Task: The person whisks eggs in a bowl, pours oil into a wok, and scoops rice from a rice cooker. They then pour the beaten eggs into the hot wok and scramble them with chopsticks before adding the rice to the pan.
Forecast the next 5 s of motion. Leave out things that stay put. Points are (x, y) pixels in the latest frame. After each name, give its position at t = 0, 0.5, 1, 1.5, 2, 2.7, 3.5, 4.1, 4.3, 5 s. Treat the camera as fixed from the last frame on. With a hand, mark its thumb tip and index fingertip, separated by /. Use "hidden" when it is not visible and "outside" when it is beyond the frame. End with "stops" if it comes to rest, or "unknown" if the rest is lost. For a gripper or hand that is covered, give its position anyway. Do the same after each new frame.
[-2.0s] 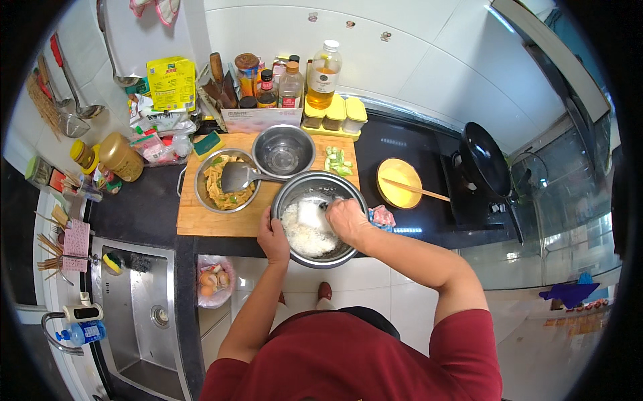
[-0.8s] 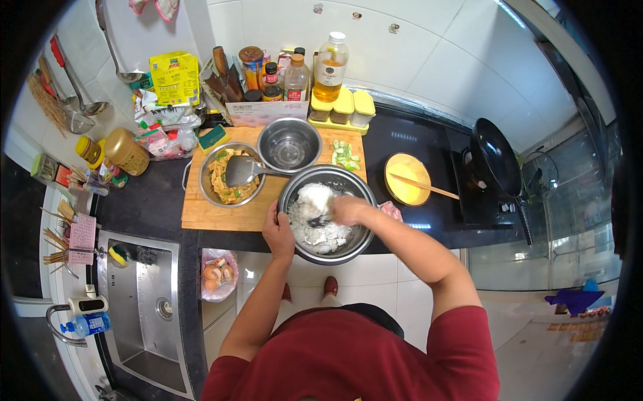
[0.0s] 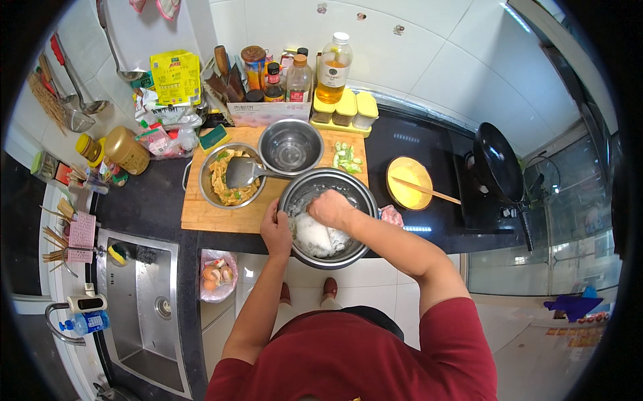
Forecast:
dark rice cooker inner pot: (328, 218) (330, 217) (329, 216) (328, 217) (323, 210) (320, 203) (326, 201) (324, 199) (322, 201) (324, 207)
metal spoon: hidden hidden hidden hidden hidden (295, 207) (330, 187) (300, 229) (308, 237) hidden
left hand: (281, 212)/(279, 200) (282, 209)/(281, 198) (281, 208)/(280, 196) (283, 210)/(280, 196) (284, 209)/(277, 191) (281, 201)/(274, 183) (291, 200)/(284, 181) (283, 201)/(275, 186) stops
right hand: (318, 213)/(322, 214) (311, 202)/(313, 201) (310, 229)/(312, 226) (327, 211)/(328, 212) (321, 211)/(322, 207) (313, 210)/(314, 206) (342, 195)/(344, 192) (318, 228)/(319, 224) (323, 235)/(323, 234) (312, 228)/(312, 227)

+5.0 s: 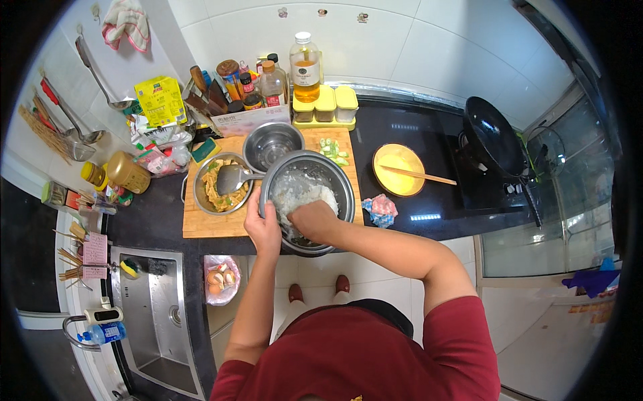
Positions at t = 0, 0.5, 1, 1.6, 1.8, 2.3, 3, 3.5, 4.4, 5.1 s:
left hand: (267, 202)/(260, 189) (261, 212)/(253, 198) (256, 220)/(254, 205) (256, 221)/(254, 207) (258, 219)/(256, 204) (257, 221)/(256, 206) (255, 218)/(255, 205) (260, 219)/(259, 205) (282, 199)/(275, 184) (269, 210)/(260, 196)
right hand: (299, 225)/(300, 224) (299, 228)/(299, 226) (295, 227)/(293, 223) (306, 241)/(308, 240) (294, 233)/(296, 233) (293, 218)/(296, 219) (301, 201)/(301, 198) (311, 181)/(312, 181) (320, 189)/(319, 185) (336, 208)/(335, 207)

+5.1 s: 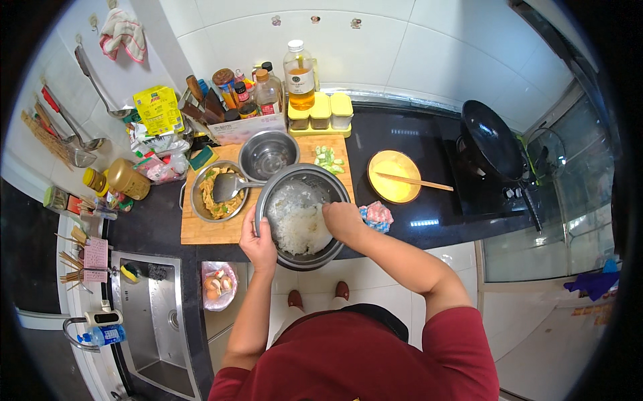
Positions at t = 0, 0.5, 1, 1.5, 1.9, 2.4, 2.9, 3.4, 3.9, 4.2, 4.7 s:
dark rice cooker inner pot: (303, 217) (298, 217) (307, 218) (307, 213) (307, 210) (305, 210) (305, 212) (284, 238) (281, 244) (282, 231) (287, 214)
metal spoon: hidden (321, 201) (319, 218) (314, 222) (313, 200) (296, 206) (260, 203) (242, 215) (236, 226) (236, 215) (251, 206)
metal spatula with black handle: (241, 185) (241, 185) (241, 185) (241, 185) (241, 185) (241, 185) (241, 185) (241, 185) (247, 186) (252, 159) (304, 184)
left hand: (263, 218)/(255, 204) (254, 225)/(248, 214) (265, 227)/(260, 218) (263, 221)/(259, 212) (263, 217)/(259, 210) (275, 229)/(271, 222) (262, 231)/(266, 233) (245, 241)/(248, 242) (241, 254)/(244, 254) (242, 242)/(246, 242) (244, 217)/(248, 220)
right hand: (331, 216)/(331, 215) (340, 203)/(340, 201) (335, 216)/(335, 212) (331, 222)/(329, 218) (327, 216)/(324, 212) (297, 218)/(297, 216) (298, 198)/(301, 193) (318, 198)/(322, 200) (303, 189)/(299, 180) (316, 176)/(313, 167) (363, 218)/(363, 205)

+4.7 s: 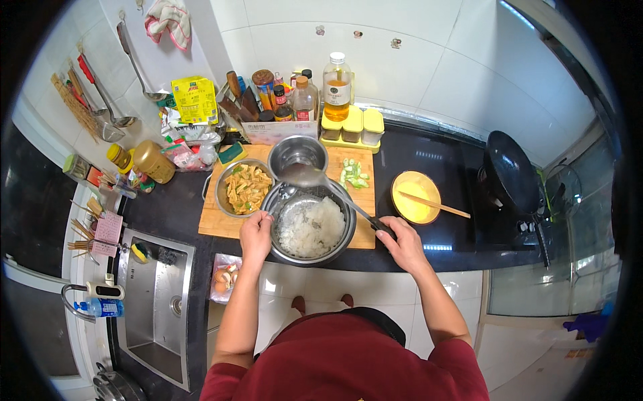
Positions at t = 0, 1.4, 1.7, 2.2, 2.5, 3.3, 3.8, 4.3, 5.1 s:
metal spoon: (275, 207) hidden hidden hidden hidden (282, 218) (282, 222) (283, 227) (290, 223)
metal spatula with black handle: (337, 191) (333, 242) (336, 242) (341, 239) (337, 244) (345, 239) (341, 230) (329, 232) (333, 227)
left hand: (267, 216)/(270, 220) (267, 228)/(266, 228) (269, 232)/(268, 232) (266, 233)/(266, 233) (267, 232)/(266, 233) (264, 233)/(263, 234) (267, 236)/(265, 235) (273, 239)/(270, 235) (271, 241)/(268, 238)
right hand: (382, 233)/(383, 221) (382, 258)/(376, 242) (386, 254)/(381, 239) (388, 251)/(384, 238) (386, 256)/(383, 241) (389, 256)/(387, 240) (392, 256)/(390, 238) (378, 257)/(380, 244) (364, 257)/(372, 246)

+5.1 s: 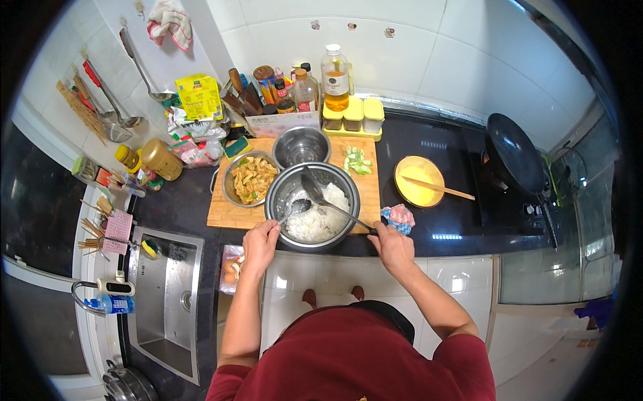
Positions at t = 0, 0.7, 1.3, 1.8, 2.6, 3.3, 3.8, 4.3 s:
metal spoon: (295, 210) (295, 211) (287, 207) (277, 171) (290, 158) hidden hidden hidden
metal spatula with black handle: (336, 208) (341, 205) (321, 209) (343, 210) (339, 198) (331, 210) (337, 223) (337, 223)
left hand: (277, 227)/(275, 225) (275, 229)/(273, 226) (272, 223)/(273, 223) (269, 187)/(268, 186) (266, 168)/(265, 165) (278, 206)/(271, 194) (330, 223)/(324, 214) (413, 213)/(409, 211)
right hand: (370, 241)/(377, 229) (375, 237)/(382, 226) (369, 243)/(376, 226) (378, 255)/(386, 241) (362, 249)/(369, 240) (350, 235)/(358, 234) (417, 219)/(416, 218) (449, 187)/(443, 188)

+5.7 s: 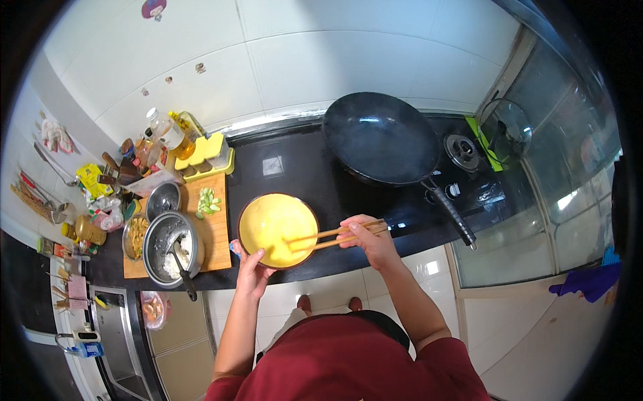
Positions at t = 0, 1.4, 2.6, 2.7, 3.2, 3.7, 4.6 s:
yellow bowl of beaten eggs: (277, 231) (294, 179) (352, 120) (353, 124) (357, 115) (360, 107) (366, 100)
pair of wooden chopsticks: (336, 236) (385, 179) (425, 123) (424, 127) (423, 118) (434, 114) (430, 111)
left hand: (262, 251)/(253, 234) (263, 192)/(270, 183) (337, 122)/(329, 128) (340, 122)/(331, 128) (344, 115)/(332, 123) (349, 100)/(338, 109) (365, 89)/(341, 98)
right hand: (355, 219)/(347, 220) (410, 168)/(401, 171) (441, 113)/(436, 116) (440, 114)/(434, 117) (443, 106)/(437, 109) (444, 108)/(441, 109) (442, 99)/(439, 101)

